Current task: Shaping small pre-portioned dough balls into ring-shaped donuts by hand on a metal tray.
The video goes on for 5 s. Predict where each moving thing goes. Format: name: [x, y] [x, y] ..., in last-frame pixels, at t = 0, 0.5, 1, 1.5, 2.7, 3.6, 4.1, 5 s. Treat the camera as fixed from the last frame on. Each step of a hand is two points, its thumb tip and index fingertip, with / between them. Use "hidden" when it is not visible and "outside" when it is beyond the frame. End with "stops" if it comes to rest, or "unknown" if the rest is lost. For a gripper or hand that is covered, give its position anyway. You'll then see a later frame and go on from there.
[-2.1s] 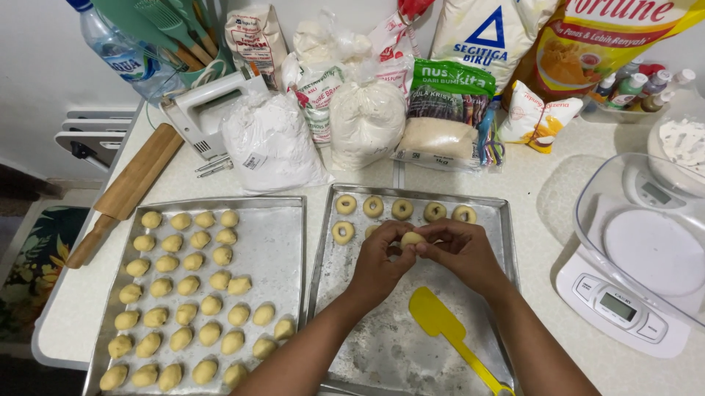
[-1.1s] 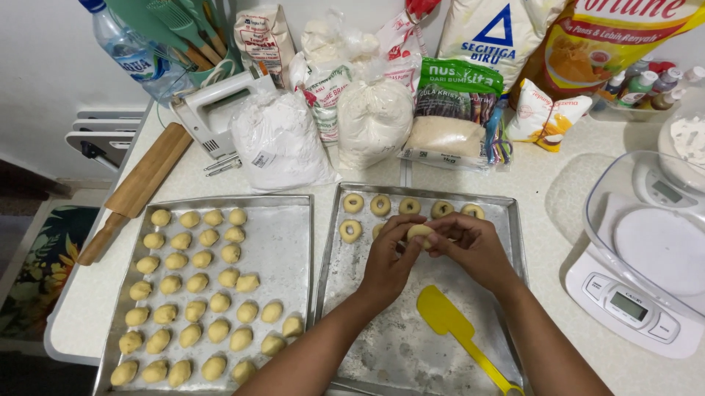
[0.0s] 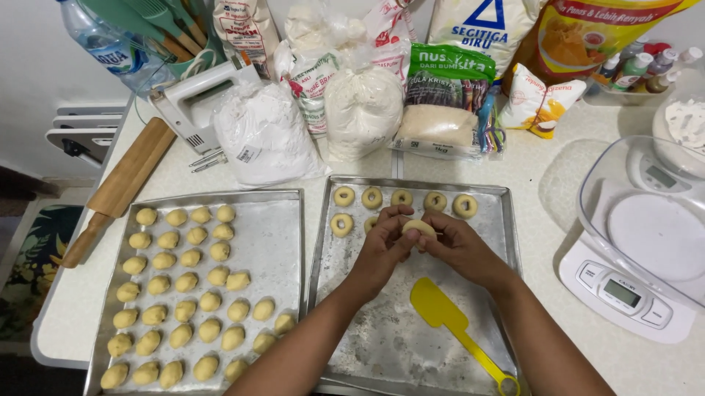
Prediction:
ring-shaped dough donut: [419, 229] [423, 231] [428, 235] [427, 254] [426, 239] [424, 248] [408, 222] [411, 237]
left hand: [418, 226]/[420, 238] [417, 230]/[425, 242] [408, 225]/[431, 231] [421, 228]/[433, 245] [415, 231]/[433, 238] [415, 232]/[430, 246] [409, 225]/[414, 227] [399, 216]/[411, 249]
right hand: [416, 236]/[414, 243] [420, 234]/[419, 243] [446, 215]/[446, 244] [430, 231]/[434, 255] [436, 229]/[416, 243] [427, 224]/[414, 248] [416, 226]/[412, 216] [419, 226]/[409, 218]

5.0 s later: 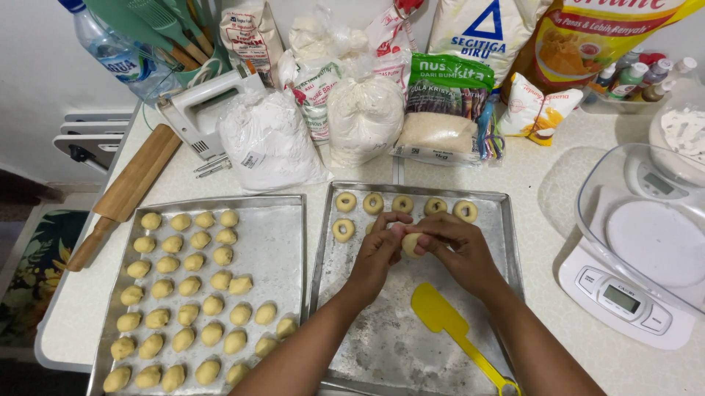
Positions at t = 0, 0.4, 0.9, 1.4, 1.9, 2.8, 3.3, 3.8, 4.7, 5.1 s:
left hand: [401, 222]/[413, 256] [405, 221]/[423, 246] [408, 225]/[424, 246] [406, 224]/[423, 245] [414, 231]/[422, 244] [398, 218]/[417, 238] [401, 226]/[421, 237] [404, 225]/[418, 240] [402, 226]/[424, 231] [405, 225]/[421, 240]
right hand: [421, 233]/[410, 224] [418, 234]/[407, 214] [421, 237]/[409, 227] [424, 228]/[414, 222] [420, 232]/[409, 225] [421, 230]/[407, 223] [420, 237]/[413, 218] [413, 241]/[404, 235] [442, 221]/[425, 243] [443, 222]/[425, 253]

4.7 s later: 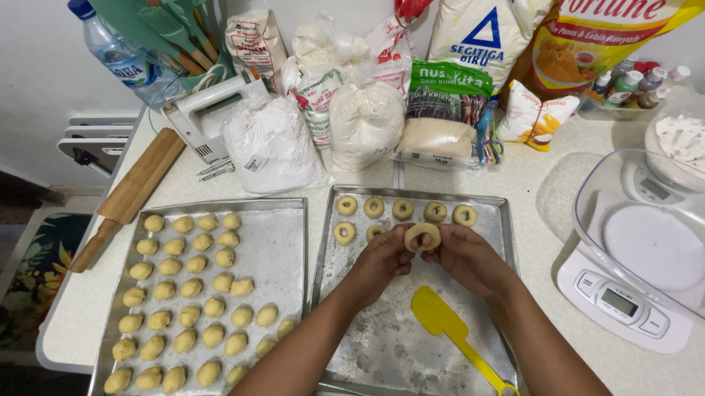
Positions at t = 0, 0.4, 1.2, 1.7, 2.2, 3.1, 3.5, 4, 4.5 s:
ring-shaped dough donut: [422, 236] [425, 249] [426, 258] [424, 258] [425, 261] [415, 229] [415, 231] [415, 231] [411, 237]
left hand: [402, 229]/[423, 234] [405, 229]/[421, 243] [421, 240]/[420, 259] [416, 237]/[419, 248] [421, 245]/[421, 248] [400, 230]/[419, 227] [406, 228]/[424, 232] [406, 225]/[425, 237] [398, 219]/[423, 237]
right hand: [441, 224]/[425, 246] [443, 226]/[425, 256] [422, 242]/[425, 266] [426, 228]/[420, 261] [420, 243]/[419, 268] [409, 251]/[412, 227] [414, 249]/[420, 217] [411, 250]/[413, 212] [407, 255]/[408, 217]

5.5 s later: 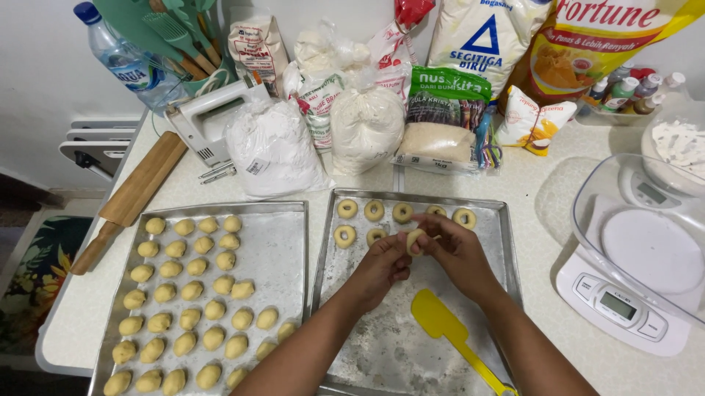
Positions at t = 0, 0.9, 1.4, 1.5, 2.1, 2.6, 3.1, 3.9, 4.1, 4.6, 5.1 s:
ring-shaped dough donut: [415, 242] [413, 233] [414, 237] [413, 237] [410, 238] [416, 241] [420, 250] [425, 260] [421, 262] [423, 253] [418, 244]
left hand: [405, 230]/[419, 247] [401, 226]/[422, 234] [404, 232]/[421, 240] [400, 229]/[419, 239] [395, 226]/[408, 244] [397, 227]/[415, 249] [398, 223]/[422, 249] [414, 240]/[413, 261] [414, 236]/[416, 260] [413, 237]/[420, 257] [404, 230]/[422, 244]
right hand: [418, 235]/[411, 219] [417, 245]/[411, 217] [408, 258]/[409, 217] [407, 257]/[411, 215] [415, 248]/[416, 214] [419, 241]/[412, 241] [422, 253]/[418, 252] [434, 254]/[427, 264] [431, 255]/[428, 268] [437, 241]/[427, 256] [428, 235]/[419, 241]

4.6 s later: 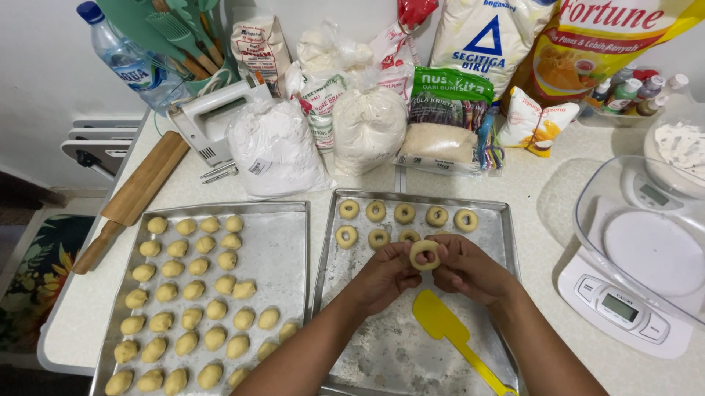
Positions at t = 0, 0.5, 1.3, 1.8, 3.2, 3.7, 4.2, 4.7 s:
ring-shaped dough donut: [424, 255] [419, 246] [417, 242] [414, 244] [425, 244] [420, 240] [418, 238] [483, 224]
left hand: [415, 239]/[421, 259] [405, 232]/[423, 246] [405, 232]/[419, 240] [404, 231]/[421, 244] [409, 232]/[422, 251] [406, 229]/[416, 244] [405, 230]/[420, 232] [400, 239]/[410, 232]
right hand: [438, 243]/[428, 258] [429, 237]/[420, 243] [428, 236]/[415, 220] [422, 239]/[412, 233] [432, 232]/[424, 244] [426, 234]/[420, 238] [424, 232]/[418, 226] [490, 221]/[488, 224]

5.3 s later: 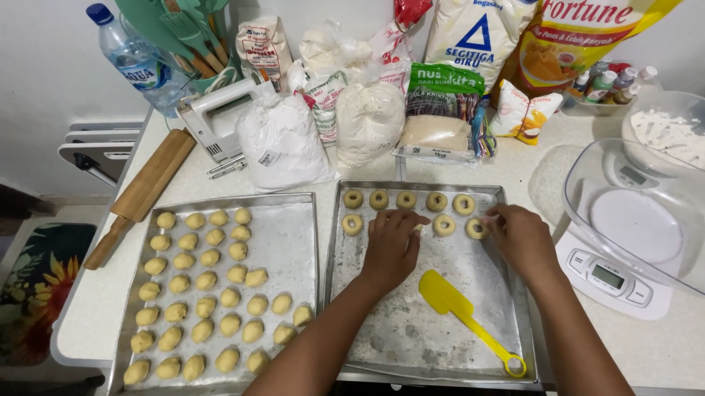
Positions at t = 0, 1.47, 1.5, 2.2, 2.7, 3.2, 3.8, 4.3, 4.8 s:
ring-shaped dough donut: [416, 227] [416, 227] [416, 227] [416, 227] [416, 227] [414, 230] [431, 235] [434, 240] [438, 242]
left hand: [414, 232]/[426, 222] [409, 235]/[410, 228] [409, 236]/[411, 228] [391, 212]/[401, 194] [316, 224]/[327, 206] [364, 252]/[365, 230] [434, 237]/[427, 237] [439, 246]/[444, 235] [427, 240]/[446, 250]
right hand: [491, 221]/[490, 215] [487, 225]/[485, 217] [487, 224]/[484, 216] [455, 236]/[450, 210] [444, 237]/[435, 216] [415, 235]/[417, 226] [428, 240]/[422, 238] [439, 248]/[431, 250] [450, 240]/[426, 225]

